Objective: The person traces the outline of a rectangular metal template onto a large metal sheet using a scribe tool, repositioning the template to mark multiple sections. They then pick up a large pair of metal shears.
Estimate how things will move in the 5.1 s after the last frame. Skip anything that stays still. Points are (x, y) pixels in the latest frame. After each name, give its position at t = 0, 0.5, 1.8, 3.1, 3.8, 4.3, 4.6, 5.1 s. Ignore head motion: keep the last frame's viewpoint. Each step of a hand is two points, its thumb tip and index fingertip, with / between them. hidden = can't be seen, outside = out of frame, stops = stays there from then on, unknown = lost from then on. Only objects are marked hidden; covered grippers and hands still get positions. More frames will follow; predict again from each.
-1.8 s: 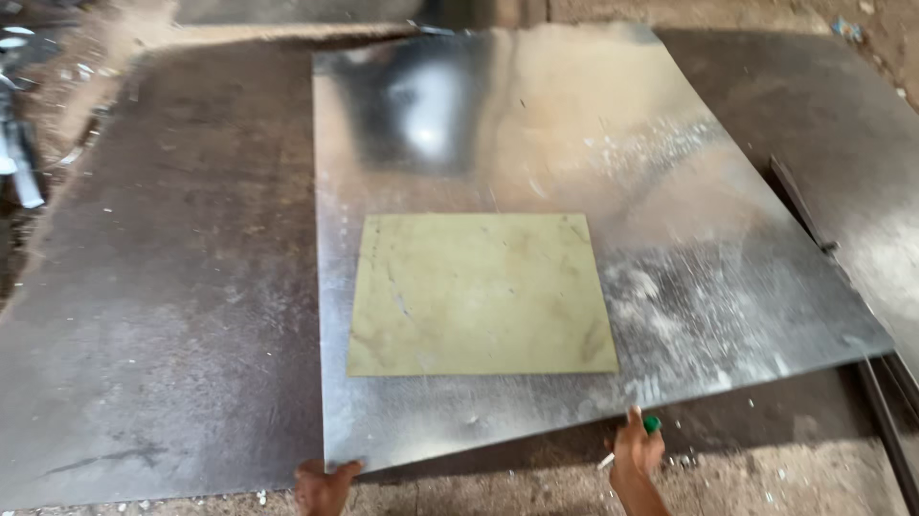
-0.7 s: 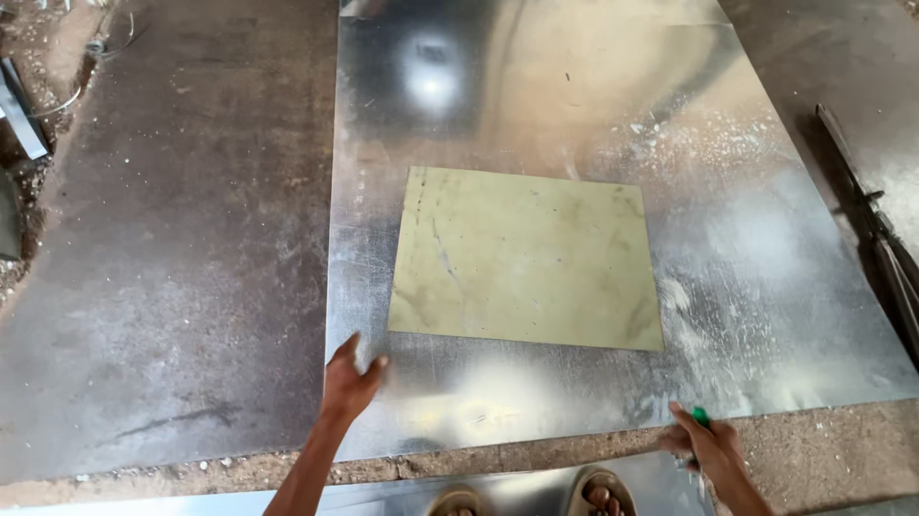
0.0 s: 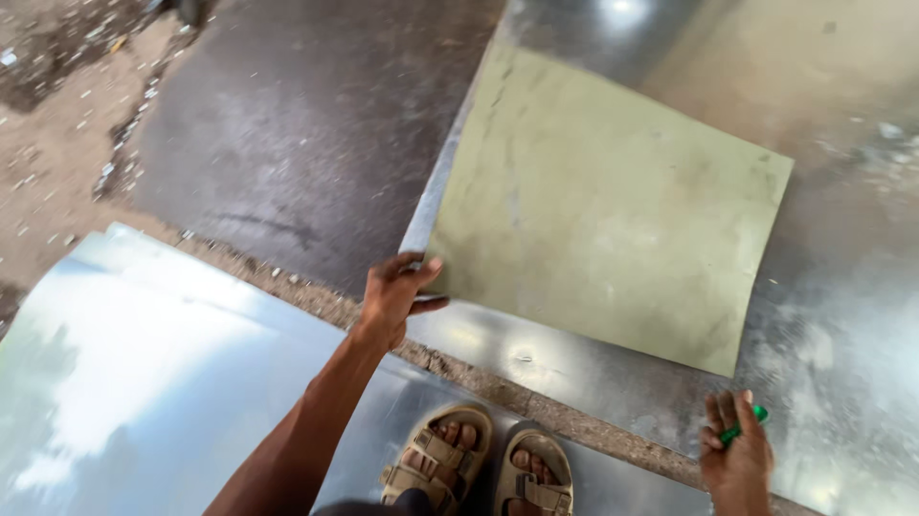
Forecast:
olive-green rectangular metal template: (603, 208) (550, 249) (559, 281) (550, 281) (555, 268) stops
green-handled scribe: (740, 426) (742, 400) (687, 472) (689, 473) (698, 297) (487, 117) (589, 140) (789, 231)
left hand: (440, 263)/(435, 258) (371, 317)/(373, 320) (380, 321)/(370, 319) (380, 320)/(378, 322) (489, 252)/(501, 202) (482, 238)/(509, 160) (530, 240)/(536, 165) (679, 299)/(714, 247)
right hand: (750, 390)/(734, 390) (700, 374)/(706, 390) (679, 441)/(673, 440) (676, 446)/(672, 444) (673, 292)/(684, 306) (481, 106)/(492, 120) (549, 137)/(565, 149) (794, 225)/(749, 236)

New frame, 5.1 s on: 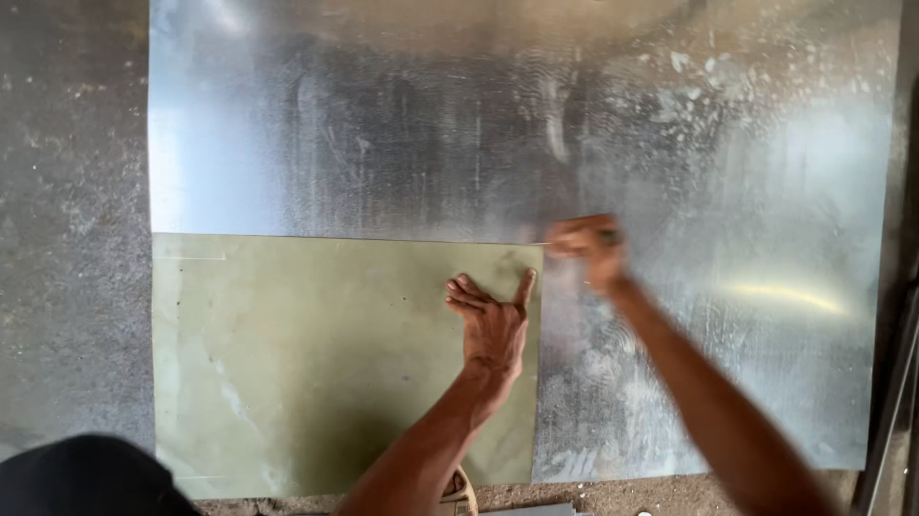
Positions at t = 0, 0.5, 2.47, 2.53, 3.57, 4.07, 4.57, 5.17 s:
olive-green rectangular metal template: (347, 363) (347, 363) (310, 235) (337, 208) (369, 91) (373, 86) (388, 117) (385, 108)
green-handled scribe: (592, 239) (613, 283) (492, 127) (482, 172) (584, 178) (582, 187) (583, 208) (588, 205)
left hand: (504, 339)/(525, 271) (531, 377)/(536, 276) (88, 179)/(100, 202) (154, 205)/(119, 196) (142, 162)/(165, 160) (166, 172)/(172, 155) (177, 205)/(184, 199) (179, 201)/(177, 191)
right hand: (594, 234)/(557, 248) (593, 293)/(595, 307) (493, 133)/(494, 98) (471, 184)/(485, 145) (552, 180)/(564, 167) (556, 191)/(569, 178) (555, 211)/(564, 196) (558, 208)/(568, 195)

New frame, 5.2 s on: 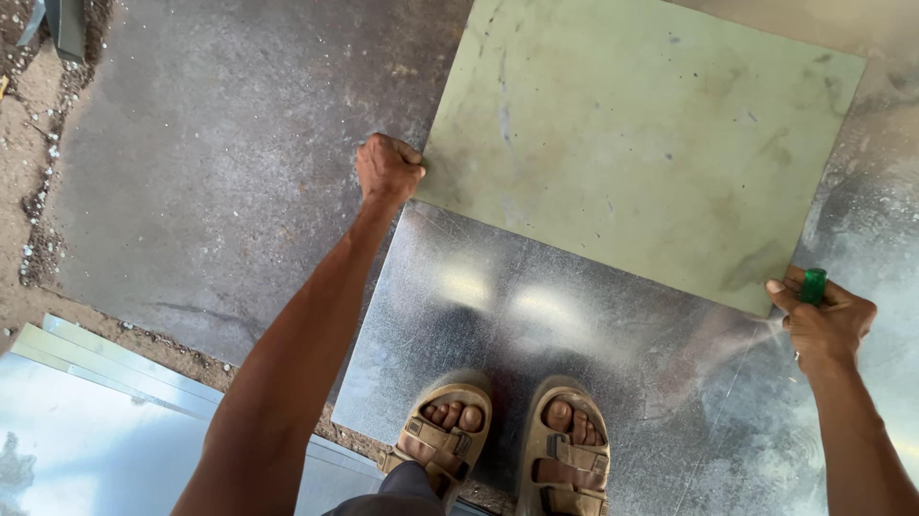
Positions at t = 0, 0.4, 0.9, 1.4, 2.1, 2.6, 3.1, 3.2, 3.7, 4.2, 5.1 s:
olive-green rectangular metal template: (632, 140) (643, 146) (601, 133) (603, 133) (622, 143) (615, 144) (614, 134) stops
green-handled scribe: (811, 291) (819, 290) (790, 284) (794, 287) (797, 292) (797, 282) outside outside outside outside (902, 208)
left hand: (415, 171)/(419, 163) (415, 175)/(410, 172) (414, 169)/(408, 168) (418, 167)/(410, 167) (412, 170)/(421, 174) (421, 162)/(418, 161) (587, 15)/outside (587, 14)/outside (754, 64)/(727, 19) (813, 137)/(862, 63) (805, 169)/(838, 99)
right hand: (772, 283)/(787, 274) (777, 292)/(794, 284) (769, 293)/(788, 279) (767, 294)/(789, 282) (766, 301)/(788, 287) (770, 276)/(790, 278) outside outside outside outside (858, 178)/(879, 157)

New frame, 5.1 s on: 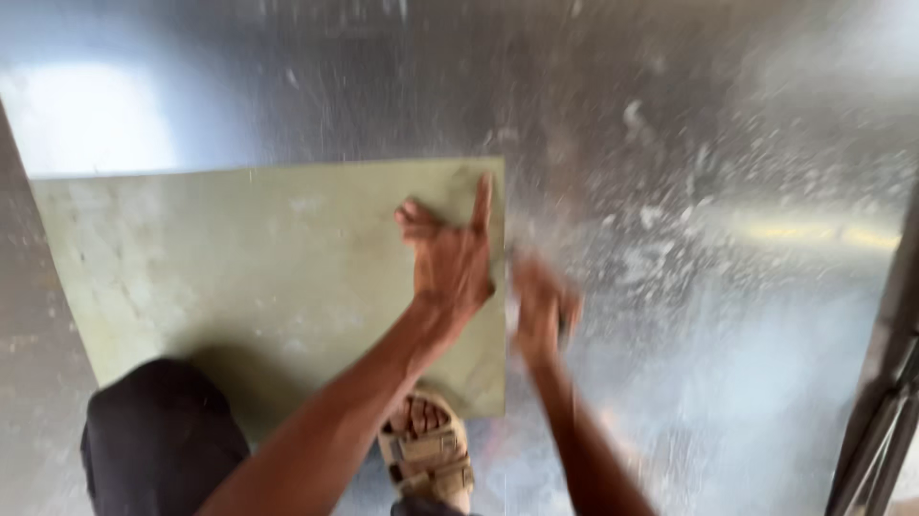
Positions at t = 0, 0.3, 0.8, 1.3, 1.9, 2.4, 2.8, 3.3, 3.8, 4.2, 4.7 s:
olive-green rectangular metal template: (287, 294) (287, 294) (287, 294) (287, 294) (265, 53) (255, 64) outside outside outside outside outside
green-handled scribe: (557, 315) (545, 409) (554, 360) (493, 439) (504, 233) (549, 158) (546, 83) (539, 118) (535, 109) stops
left hand: (478, 283)/(482, 204) (479, 389)/(487, 333) (479, 397)/(488, 340) (183, 348)/(143, 300) (91, 239)/(47, 220) (121, 263)/(68, 238) outside (51, 135)/(45, 138) (28, 141)/(14, 124) (31, 145)/(14, 117) (29, 150)/(4, 118)
right hand: (521, 285)/(533, 258) (530, 412)/(522, 402) (533, 370)/(528, 362) (482, 415)/(488, 379) (485, 214)/(532, 171) (507, 150)/(525, 151) (495, 90)/(510, 88) (493, 120)/(506, 102) (500, 109)/(513, 96) stops

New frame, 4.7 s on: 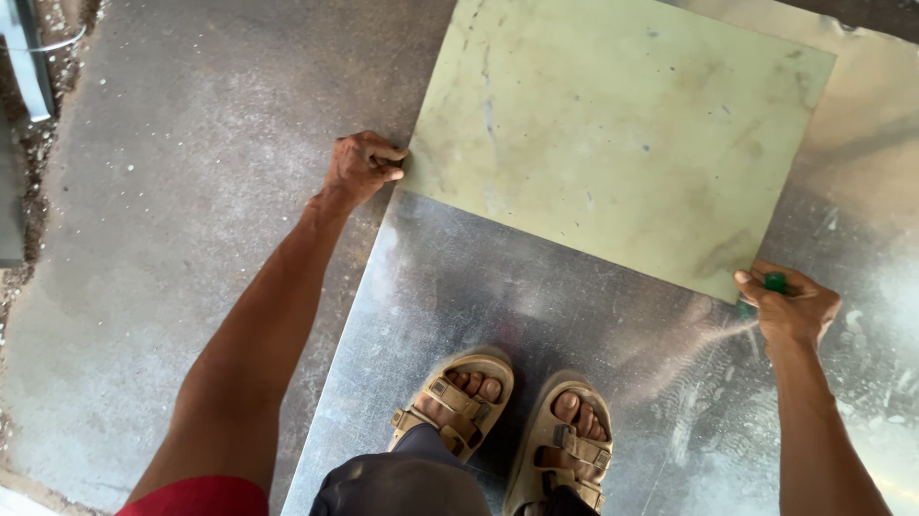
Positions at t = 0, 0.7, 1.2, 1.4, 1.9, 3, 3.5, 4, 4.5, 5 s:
olive-green rectangular metal template: (610, 132) (584, 123) (549, 93) (556, 100) (618, 133) (585, 123) (585, 128) (606, 137) (623, 130) (623, 130)
green-handled scribe: (774, 287) (780, 281) (763, 240) (750, 253) (808, 293) (793, 284) (799, 291) (797, 295) (744, 16) outside
left hand: (402, 175)/(405, 152) (396, 175)/(396, 159) (359, 177)/(358, 161) (375, 170)/(376, 154) (416, 175)/(423, 161) (433, 95)/(445, 96) (427, 117)/(423, 109) (445, 113)/(445, 105) (574, 41)/outside (590, 36)/outside
right hand: (742, 274)/(755, 266) (744, 280)/(758, 268) (723, 237)/(735, 227) (725, 259)/(736, 253) (757, 293)/(773, 285) (753, 291)/(764, 288) (760, 278)/(768, 271) (758, 289)/(769, 282) outside/(712, 30) outside

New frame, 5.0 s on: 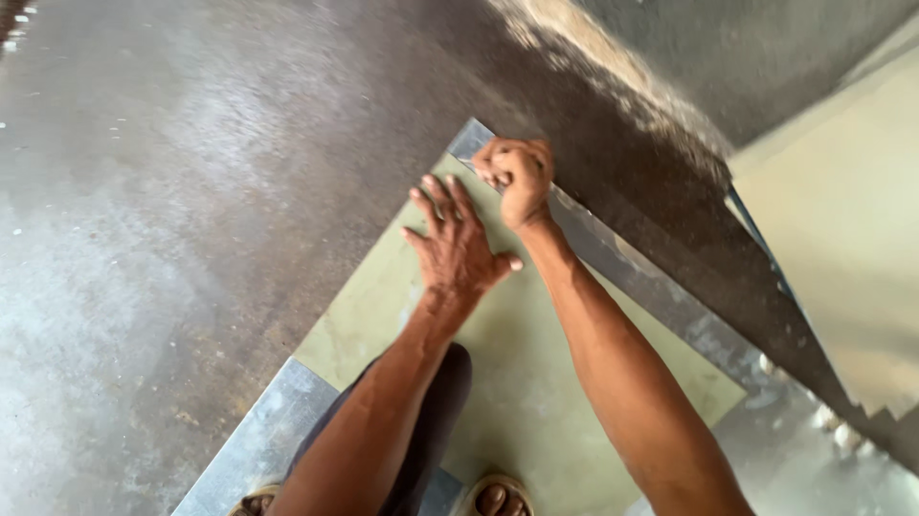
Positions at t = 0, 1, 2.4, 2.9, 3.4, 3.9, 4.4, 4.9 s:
olive-green rectangular metal template: (517, 365) (517, 365) (517, 365) (481, 395) outside outside outside outside
green-handled scribe: (500, 168) (770, 437) outside outside outside outside outside outside
left hand: (511, 266)/(441, 181) (644, 467)/(706, 391) (318, 370)/(305, 290) (348, 389)/(348, 352) outside outside outside outside
right hand: (505, 168)/(505, 191) (782, 436)/(764, 445) outside/(596, 502) outside outside outside outside outside

